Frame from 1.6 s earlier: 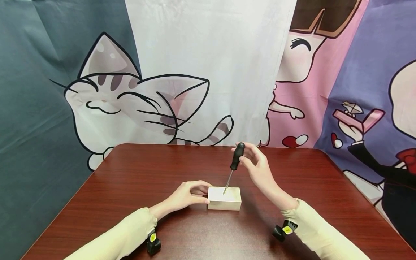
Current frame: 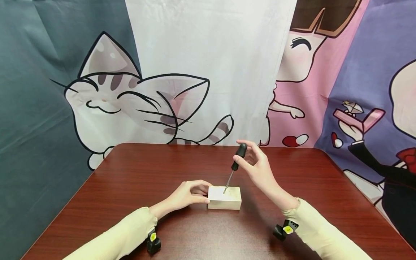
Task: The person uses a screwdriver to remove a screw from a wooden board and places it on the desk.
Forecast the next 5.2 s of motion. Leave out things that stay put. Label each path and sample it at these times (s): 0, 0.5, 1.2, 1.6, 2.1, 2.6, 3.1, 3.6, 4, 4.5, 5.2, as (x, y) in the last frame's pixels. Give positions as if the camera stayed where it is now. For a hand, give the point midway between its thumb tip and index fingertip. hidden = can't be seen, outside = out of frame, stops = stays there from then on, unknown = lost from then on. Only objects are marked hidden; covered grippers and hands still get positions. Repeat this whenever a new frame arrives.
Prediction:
right hand: (235, 150) (241, 149) (238, 152) (239, 153) (242, 150) (245, 151) (245, 152) (244, 152) (241, 152) stops

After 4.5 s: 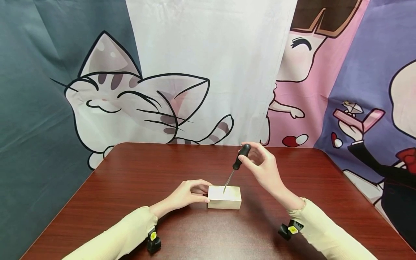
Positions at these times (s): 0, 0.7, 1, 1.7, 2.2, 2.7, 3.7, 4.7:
black-handled screwdriver: (237, 165) (237, 165) (238, 165) (239, 166) (240, 164) (249, 160) (268, 170) (275, 183)
right hand: (240, 152) (239, 153) (240, 152) (243, 157) (246, 154) (254, 152) (277, 170) (284, 186)

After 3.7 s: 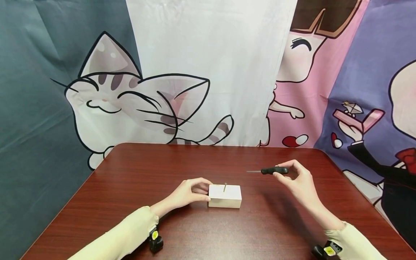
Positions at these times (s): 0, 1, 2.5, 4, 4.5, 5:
black-handled screwdriver: (268, 170) (275, 183) (271, 198) stops
left hand: (211, 194) (211, 193) (211, 193) (227, 186) (226, 189) (227, 190)
right hand: (277, 171) (284, 186) (274, 206) stops

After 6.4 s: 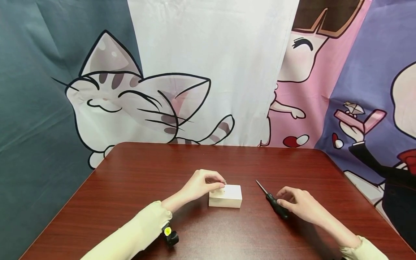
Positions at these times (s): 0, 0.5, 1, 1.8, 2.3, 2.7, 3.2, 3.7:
small metal screw: (225, 183) (215, 181) (205, 180) (190, 181) (183, 187) (181, 190) stops
left hand: (225, 186) (214, 183) (204, 182) (189, 183) (181, 189) (178, 192) stops
right hand: (277, 202) (276, 197) (276, 196) stops

